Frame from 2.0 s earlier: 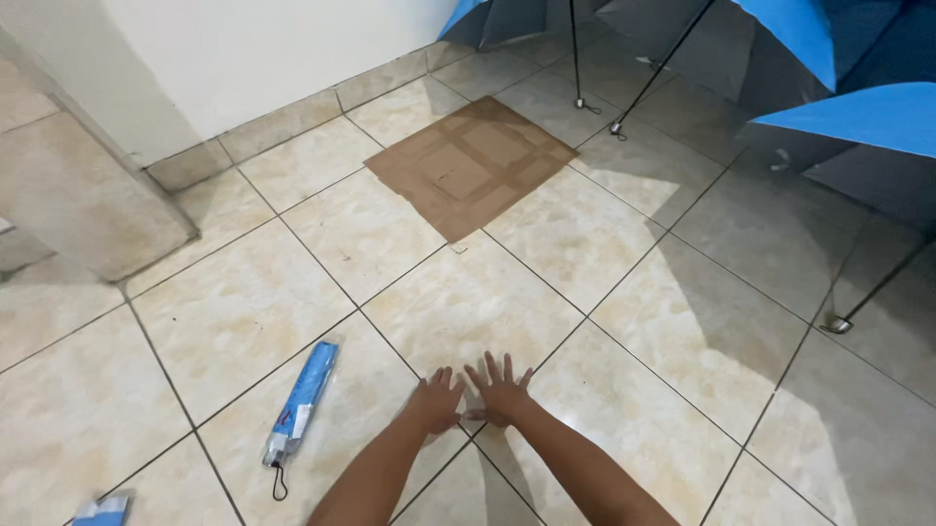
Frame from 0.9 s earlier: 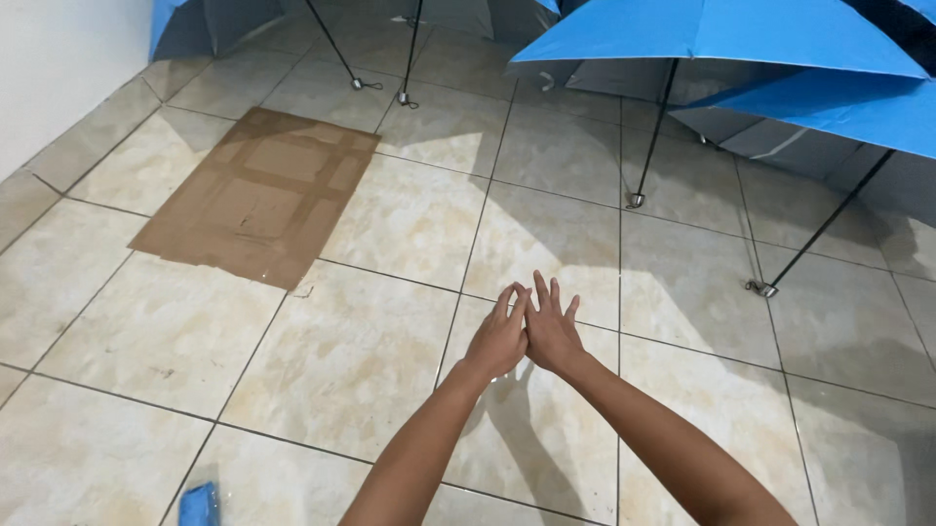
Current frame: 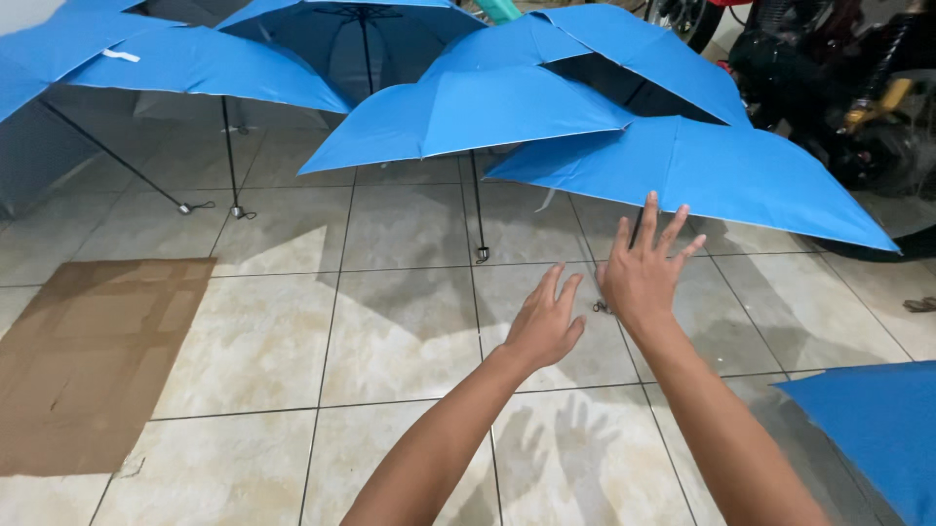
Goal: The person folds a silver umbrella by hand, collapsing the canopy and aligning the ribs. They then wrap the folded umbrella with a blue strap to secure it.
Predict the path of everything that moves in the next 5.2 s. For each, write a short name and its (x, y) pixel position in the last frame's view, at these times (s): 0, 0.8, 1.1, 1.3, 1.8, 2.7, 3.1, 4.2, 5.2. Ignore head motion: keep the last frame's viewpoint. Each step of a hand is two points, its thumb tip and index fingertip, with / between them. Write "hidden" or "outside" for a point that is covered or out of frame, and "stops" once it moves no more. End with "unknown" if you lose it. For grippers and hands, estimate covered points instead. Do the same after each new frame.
blue and silver folding umbrella: (695, 175) (780, 194) (673, 186) (616, 214) (576, 287) outside outside (266, 525) (294, 512)
left hand: (582, 317)/(579, 275) (635, 309)/(625, 275) (674, 464)/(639, 393) (697, 492)/(665, 430) (561, 374)/(588, 416) outside/(110, 491) outside outside outside
right hand: (607, 270)/(625, 227) (707, 164)/(688, 167) outside (662, 10)/(604, 6) (585, 321)/(531, 308) (175, 509)/(171, 507) (234, 488)/(238, 486) (281, 518)/(284, 499) (314, 443)/(322, 432)

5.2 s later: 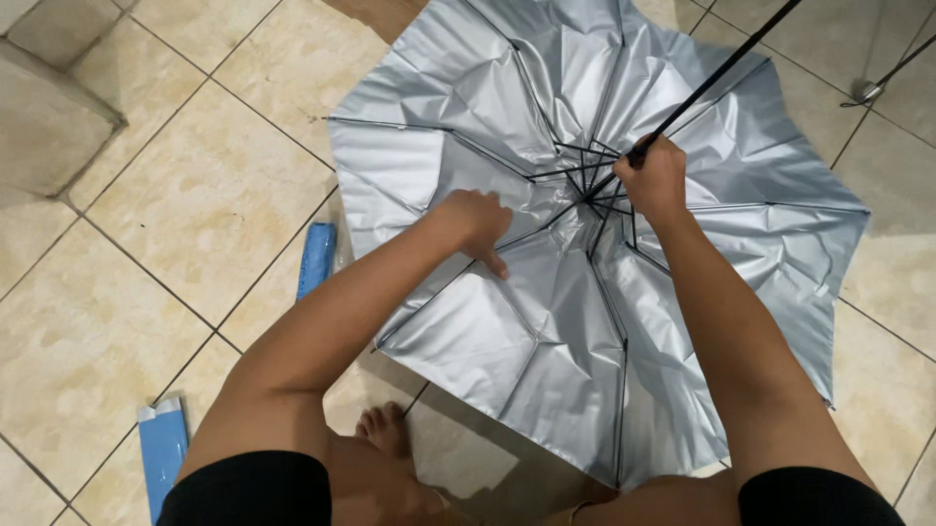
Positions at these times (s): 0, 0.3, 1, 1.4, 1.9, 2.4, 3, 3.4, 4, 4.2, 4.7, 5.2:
blue and silver folding umbrella: (592, 202) (602, 204) (605, 208) (585, 215) (553, 214) (556, 217) (585, 200) (574, 203) (574, 193) (574, 198) (591, 195) (567, 204)
left hand: (506, 278)/(500, 225) (489, 269)/(477, 254) (509, 258)/(516, 249) (541, 236)/(540, 234) (537, 197)/(525, 201) (529, 213)/(525, 195) (509, 184)/(493, 191) (519, 218)/(525, 179) (540, 246)/(567, 217) (534, 211)/(555, 183) (501, 220)/(471, 212) (495, 185)/(496, 175)
right hand: (623, 159)/(638, 154) (639, 163)/(652, 162) (637, 175)/(649, 170) (606, 178)/(619, 168) (543, 198)/(559, 190) (554, 174)/(564, 178) (600, 163)/(603, 168) (577, 168)/(583, 170) (572, 165)/(585, 168) (569, 174)/(582, 177) (604, 166)/(609, 168) (569, 208)/(575, 200)

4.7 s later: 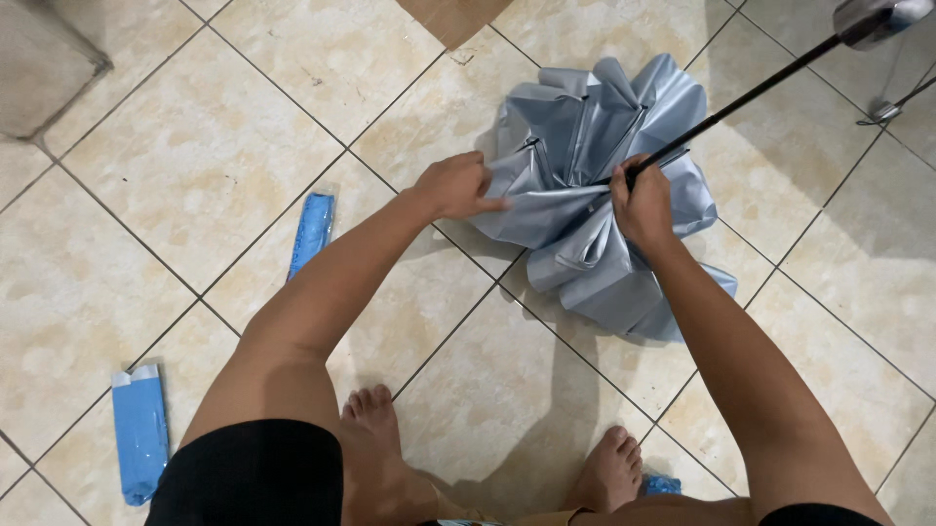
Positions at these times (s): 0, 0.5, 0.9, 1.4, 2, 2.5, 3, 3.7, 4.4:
blue and silver folding umbrella: (603, 193) (577, 200) (581, 202) (590, 202) (587, 202) (587, 203) (594, 215) (586, 214) (604, 217)
left hand: (508, 210)/(478, 198) (505, 173)/(507, 163) (489, 175)/(495, 179) (501, 210)/(518, 208) (509, 207)/(519, 205) (486, 224)/(505, 222) (495, 246)/(491, 248) (511, 228)/(513, 201) (543, 233)/(591, 182)
right hand: (619, 164)/(623, 166) (579, 204)/(586, 197) (593, 196)/(598, 189) (606, 188)/(614, 181) (604, 186)/(612, 178) (605, 192)/(611, 184) (621, 201)/(628, 193) (598, 214)/(603, 207) (610, 193)/(616, 193)

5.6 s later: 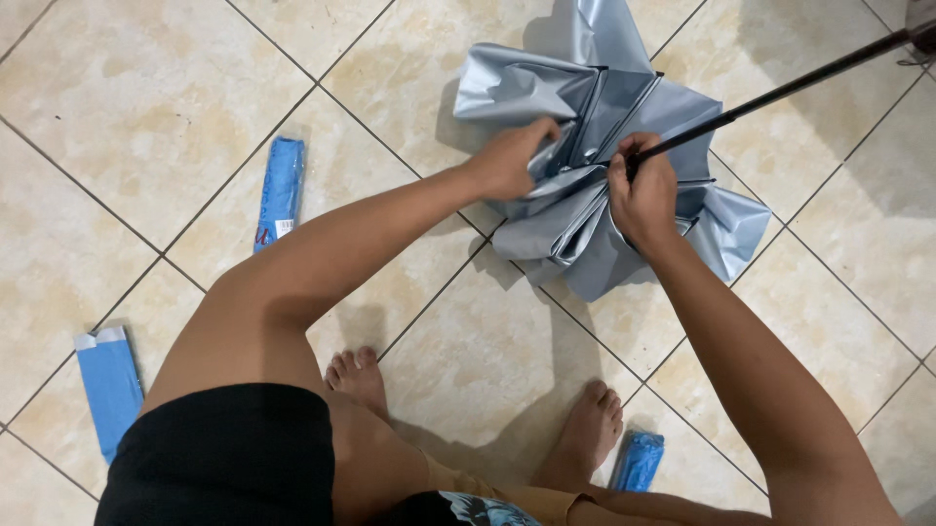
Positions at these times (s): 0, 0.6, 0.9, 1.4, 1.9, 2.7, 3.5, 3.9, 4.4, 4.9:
blue and silver folding umbrella: (603, 164) (608, 161) (608, 170) (609, 169) (575, 181) (539, 164) (528, 162) (541, 156) (571, 162) (624, 164)
left hand: (529, 182)/(554, 140) (568, 243)/(592, 191) (547, 170)/(570, 147) (539, 138)/(507, 160) (496, 168)/(528, 129) (516, 160)/(536, 139) (464, 90)/(437, 105) (471, 154)/(498, 128) (519, 214)/(562, 151) (546, 177)/(562, 170)
right hand: (620, 158)/(625, 147) (612, 147)/(621, 147) (606, 162)/(615, 162) (624, 159)/(626, 160) (575, 178)/(578, 170) (543, 152)/(555, 155) (544, 168)/(553, 169) (539, 155)/(548, 146) (574, 133)/(587, 131) (624, 148)/(636, 150)

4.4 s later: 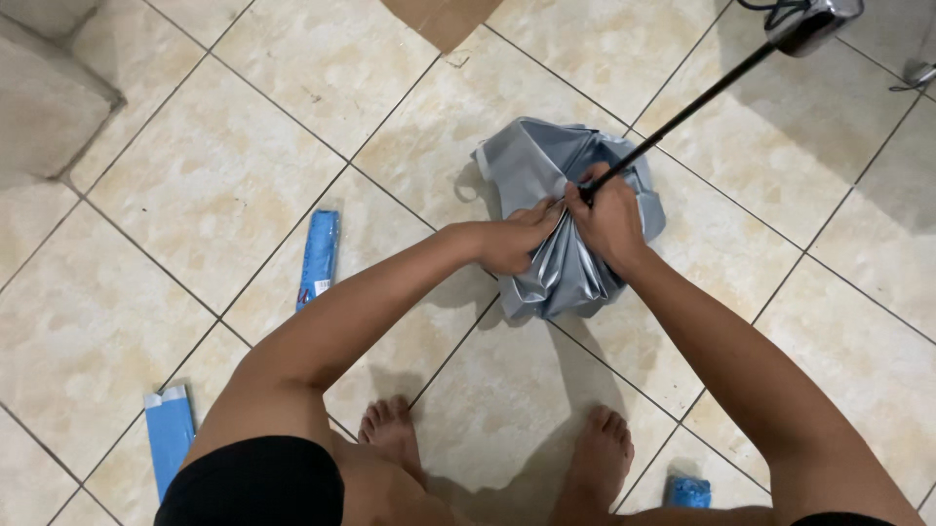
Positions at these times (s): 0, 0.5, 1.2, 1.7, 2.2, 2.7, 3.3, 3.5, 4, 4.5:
blue and silver folding umbrella: (570, 212) (620, 209) (621, 211) (593, 211) (590, 217) (582, 227) (576, 236) (578, 241) (593, 237) (584, 244)
left hand: (527, 262)/(561, 203) (548, 227)/(563, 220) (546, 238)/(545, 231) (582, 255)/(586, 234) (556, 237)/(515, 240) (529, 237)/(547, 197) (564, 291)/(586, 246) (570, 244)/(579, 235) (499, 194)/(508, 188) (526, 208)/(521, 191)
right hand: (570, 186)/(583, 184) (619, 195)/(631, 196) (624, 198)/(636, 199) (591, 206)/(601, 205) (613, 204)/(618, 205) (599, 221)/(604, 215) (576, 223)/(593, 219) (580, 220)/(593, 220) (612, 218)/(623, 216) (585, 220)/(592, 214)

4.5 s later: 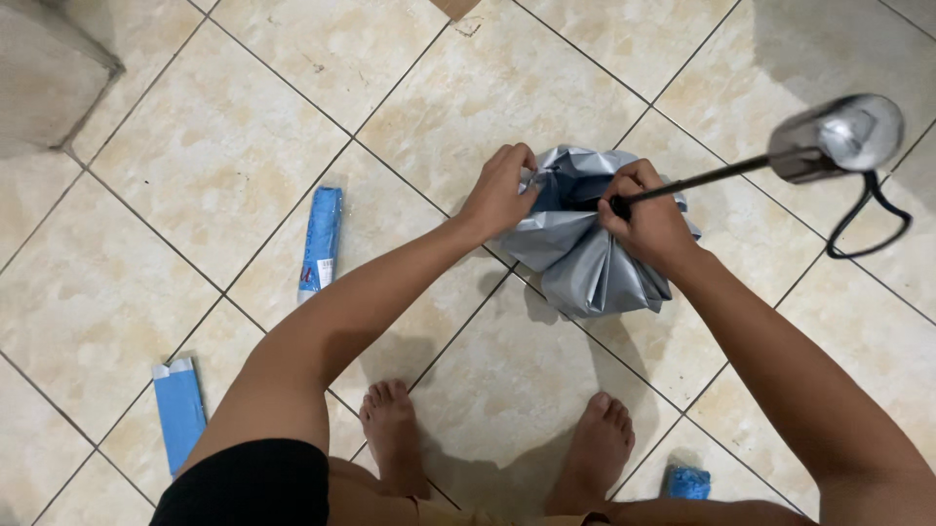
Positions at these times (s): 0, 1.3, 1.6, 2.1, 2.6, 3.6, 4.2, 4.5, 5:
blue and silver folding umbrella: (595, 229) (597, 211) (587, 217) (550, 213) (532, 220) (540, 203) (532, 206) (526, 206) (543, 184)
left hand: (536, 190)/(532, 173) (536, 265)/(540, 261) (530, 299)/(528, 291) (474, 210)/(503, 188) (416, 194)/(425, 185) (463, 201)/(455, 172) (436, 180)/(446, 174) (429, 177)/(433, 172) (442, 201)/(445, 188)
right hand: (598, 205)/(606, 198) (573, 170)/(589, 167) (551, 183)/(566, 181) (534, 206)/(547, 193) (522, 183)/(537, 180) (520, 167)/(523, 153) (515, 172)/(522, 159) (514, 162)/(518, 148) (528, 144)/(535, 130)

